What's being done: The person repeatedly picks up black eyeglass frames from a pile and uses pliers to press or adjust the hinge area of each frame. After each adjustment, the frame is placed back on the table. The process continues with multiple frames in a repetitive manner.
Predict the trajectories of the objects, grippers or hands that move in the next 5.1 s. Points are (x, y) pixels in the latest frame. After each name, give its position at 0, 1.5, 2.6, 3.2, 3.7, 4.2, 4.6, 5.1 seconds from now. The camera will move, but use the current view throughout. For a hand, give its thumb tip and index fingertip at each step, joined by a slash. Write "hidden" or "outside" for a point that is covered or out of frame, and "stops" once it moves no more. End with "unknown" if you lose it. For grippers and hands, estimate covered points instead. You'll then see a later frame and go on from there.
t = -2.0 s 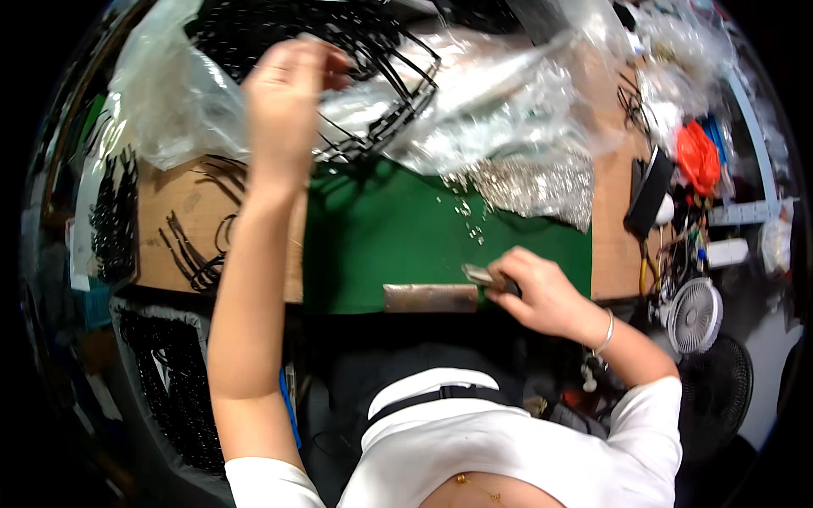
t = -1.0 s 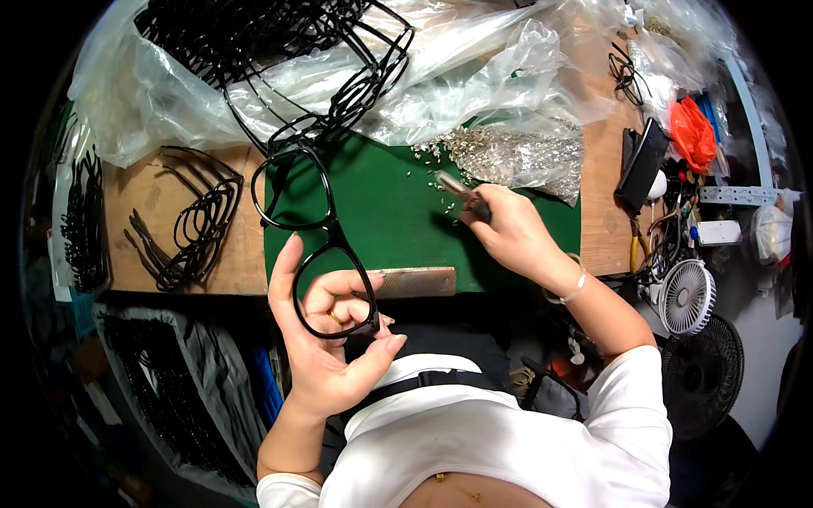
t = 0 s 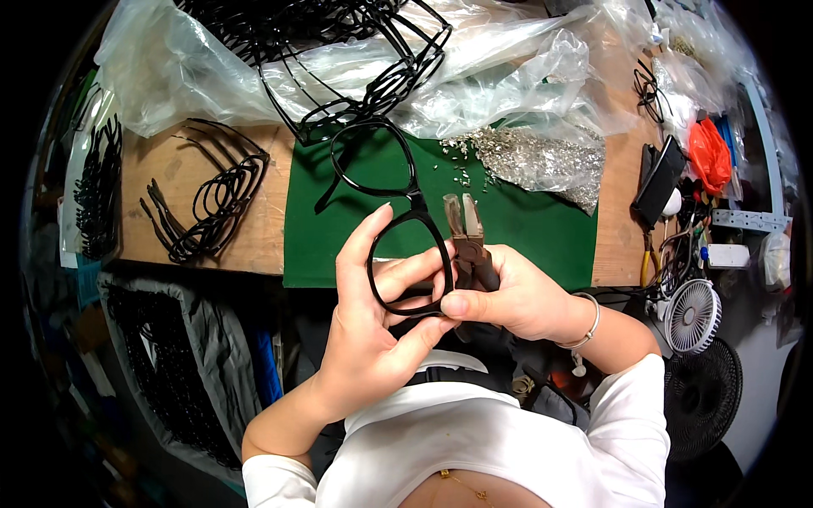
pliers with dark handles: (471, 251) (483, 187) (477, 227) (459, 239) (468, 309) (465, 303) (481, 242) (483, 244)
black eyeglass frame: (406, 203) (372, 256) (426, 284) (412, 315) (399, 330) (404, 336) (363, 276) (249, 162)
left hand: (448, 318)/(379, 210) (409, 331)/(351, 250) (449, 312)/(427, 262) (433, 343)/(428, 276) (421, 362)/(425, 312) (425, 361)/(429, 308) (384, 315)/(373, 255) (251, 172)/(225, 144)
right hand: (446, 303)/(427, 295) (485, 206)/(497, 202) (441, 245)/(443, 251) (443, 256)/(438, 276) (461, 340)/(474, 333) (455, 332)/(478, 318) (469, 267)/(479, 252) (472, 267)/(481, 255)

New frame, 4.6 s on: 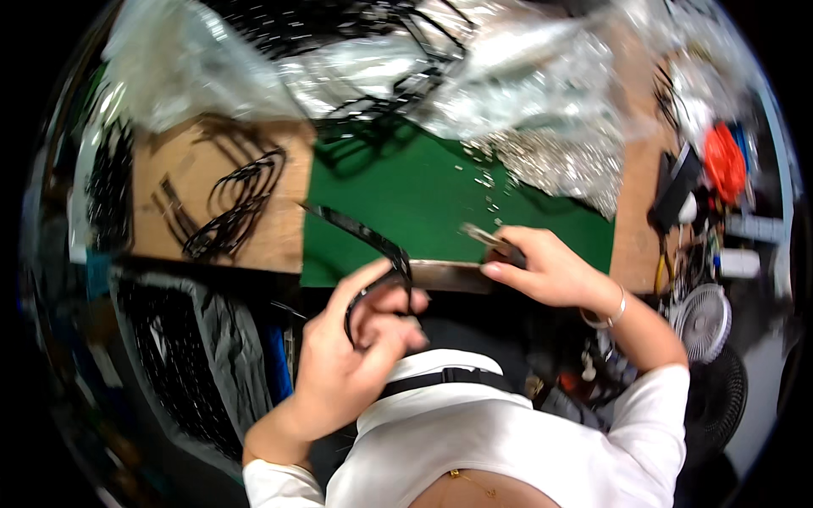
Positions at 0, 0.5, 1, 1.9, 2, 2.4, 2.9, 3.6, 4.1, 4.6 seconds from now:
pliers with dark handles: (500, 246) (502, 248) (498, 232) (502, 229) (502, 230) (521, 220) (503, 225) (505, 212) (492, 196) (502, 259)
stack of black eyeglass frames: (234, 201) (234, 201) (197, 220) hidden hidden hidden hidden hidden hidden hidden
black eyeglass frame: (384, 282) (262, 160) hidden hidden hidden hidden hidden hidden hidden hidden
black eyeglass frame: hidden hidden hidden hidden hidden hidden hidden (300, 192) (290, 206) (401, 204)
left hand: (404, 323)/(394, 260) (265, 171)/(238, 142) (183, 250)/(178, 234) (240, 193)/(240, 165) (250, 188)/(249, 160) (382, 90)/(372, 66) (402, 75)/(391, 66) (297, 203)/(282, 209) (309, 276)/(278, 234) (459, 299)/(382, 219)
right hand: (489, 272)/(498, 256) (490, 272)/(500, 259) (487, 253)/(500, 246) (484, 244)/(505, 241) (481, 243)/(502, 239) (500, 241)/(504, 244) (491, 250)/(498, 245) (511, 230)/(517, 221) (499, 212)/(509, 205) (466, 283)/(465, 275)

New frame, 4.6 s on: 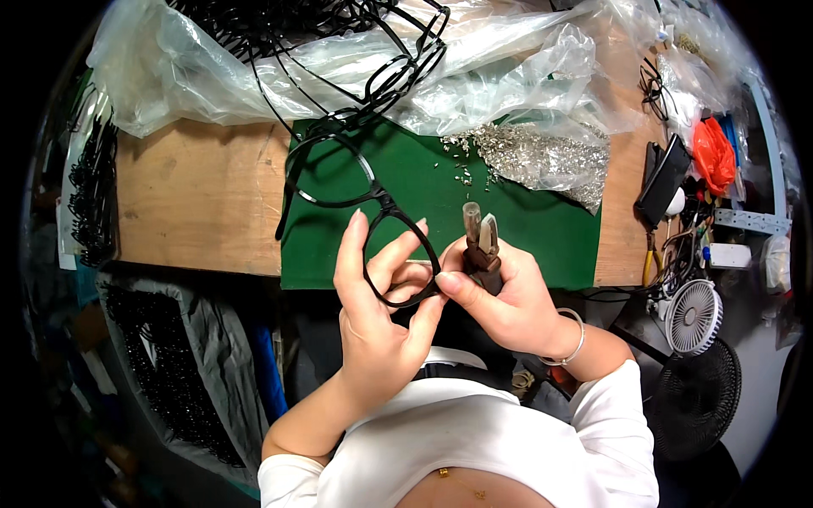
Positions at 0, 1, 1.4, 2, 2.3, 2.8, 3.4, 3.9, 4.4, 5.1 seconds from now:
pliers with dark handles: (481, 257) (475, 258) (461, 263) (453, 276) (472, 275) (443, 328) (485, 222) (482, 204) (472, 225) (472, 304)
black eyeglass frame: (379, 203) (354, 217) (322, 230) (350, 231) (326, 234) (379, 230) (354, 254) (375, 291) (421, 285) (394, 330)
left hand: (440, 297)/(358, 218) (443, 313)/(365, 208) (434, 334)/(343, 214) (426, 334)/(340, 224) (412, 342)/(325, 227) (410, 339)/(335, 227) (392, 338)/(332, 253) (397, 311)/(395, 305) (439, 323)/(422, 264) (418, 361)/(420, 306)
right hand: (445, 281)/(445, 272) (437, 304)/(441, 302) (429, 314)/(428, 311) (420, 313)/(419, 313) (443, 318)/(442, 311) (434, 355)/(469, 338) (479, 241)/(486, 230) (479, 229)/(487, 219) (435, 257)/(440, 268) (459, 336)/(470, 326)

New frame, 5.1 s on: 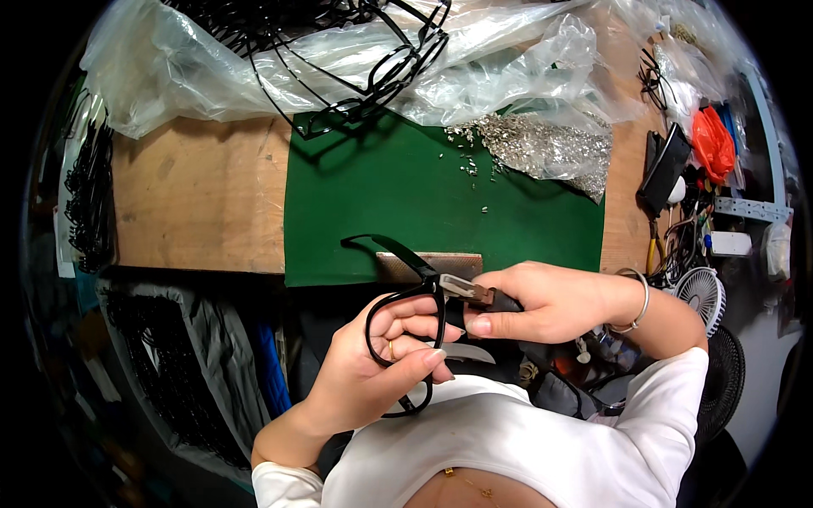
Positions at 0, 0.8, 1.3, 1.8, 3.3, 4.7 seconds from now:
pliers with dark handles: (483, 296) (477, 260) (479, 239) (498, 171) (498, 260) (490, 202)
black eyeglass frame: (409, 324) (413, 315) (240, 221) stops
black eyeglass frame: hidden hidden hidden (315, 25) (383, 196) (362, 264)
left hand: (431, 355)/(430, 298) (427, 344)/(424, 290) (305, 89)/(297, 68) (185, 119)/(257, 69) (441, 319)/(358, 202) (413, 342)/(343, 243)
right hand: (472, 329)/(480, 318) (475, 297)/(481, 281) (466, 272)/(472, 261) (494, 199)/(504, 193) (474, 307)/(470, 299) (497, 218)/(502, 211)

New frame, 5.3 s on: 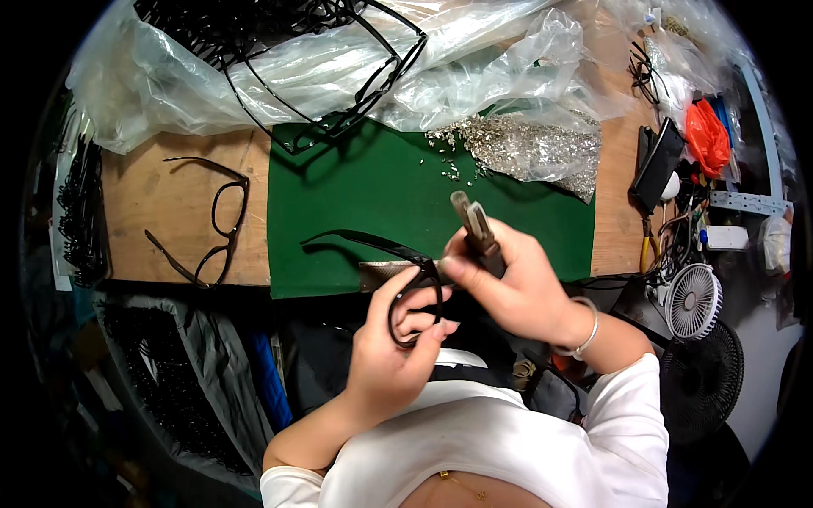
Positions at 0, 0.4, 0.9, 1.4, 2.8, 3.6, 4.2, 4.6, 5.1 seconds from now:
pliers with dark handles: (481, 241) (475, 225) (482, 258) (450, 305) (474, 248) (467, 208) (480, 249) (465, 236) (451, 315)
black eyeglass frame: (417, 286) (424, 288) (393, 329) (394, 342) (198, 229) stops
black eyeglass frame: hidden hidden hidden hidden hidden (336, 230) (366, 205) (382, 196) (347, 213)
left hand: (435, 329)/(412, 268) (441, 327)/(424, 267) (420, 362)/(410, 295) (418, 366)/(420, 313) (280, 133)/(260, 110) (376, 311)/(309, 248) (430, 293)/(345, 221) (428, 295)/(359, 207) (405, 340)/(316, 222)
right hand: (449, 265)/(455, 254) (438, 257)/(439, 264) (452, 297)/(452, 297) (447, 332)/(466, 317) (457, 284)/(463, 272) (480, 225)/(484, 215) (445, 274)/(452, 265) (433, 275)/(440, 286) (441, 350)/(448, 334)

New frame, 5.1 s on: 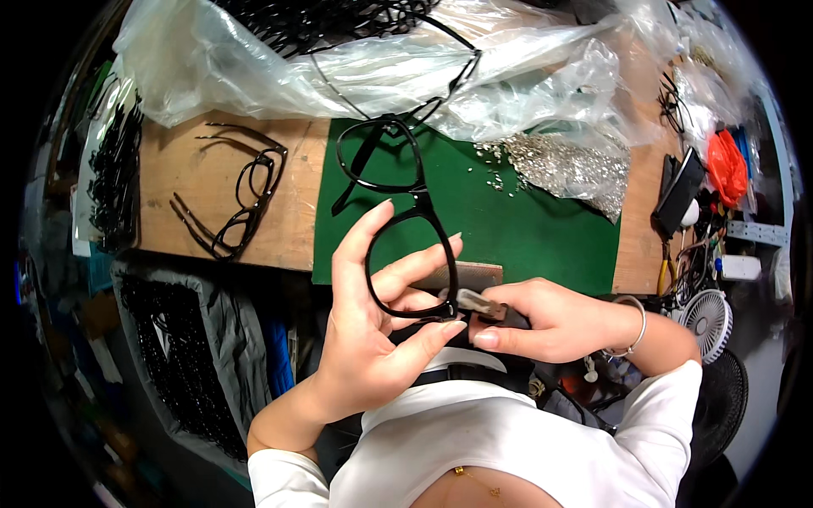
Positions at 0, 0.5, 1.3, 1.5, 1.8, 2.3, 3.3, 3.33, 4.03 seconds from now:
pliers with dark handles: (490, 309) (472, 300) (512, 184) (516, 180) (518, 233) (514, 223) (491, 296) (490, 296) (492, 250)
black eyeglass frame: (413, 203) (419, 199) (413, 261) (434, 272) (447, 280) (457, 293) (434, 324) (435, 325) (442, 323)
left hand: (452, 324)/(383, 208) (453, 308)/(391, 202) (444, 336)/(396, 245) (446, 290)/(454, 295) (466, 315)/(450, 264) (474, 329)/(465, 264) (452, 351)/(455, 303) (452, 352)/(456, 304) (462, 347)/(461, 292)
right hand: (481, 339)/(484, 328) (470, 331)/(483, 311) (518, 199)/(528, 196) (517, 197)/(528, 193) (495, 249)/(503, 244) (480, 254)/(484, 271) (492, 325)/(499, 308) (492, 326)/(500, 309) (467, 282)/(477, 285)

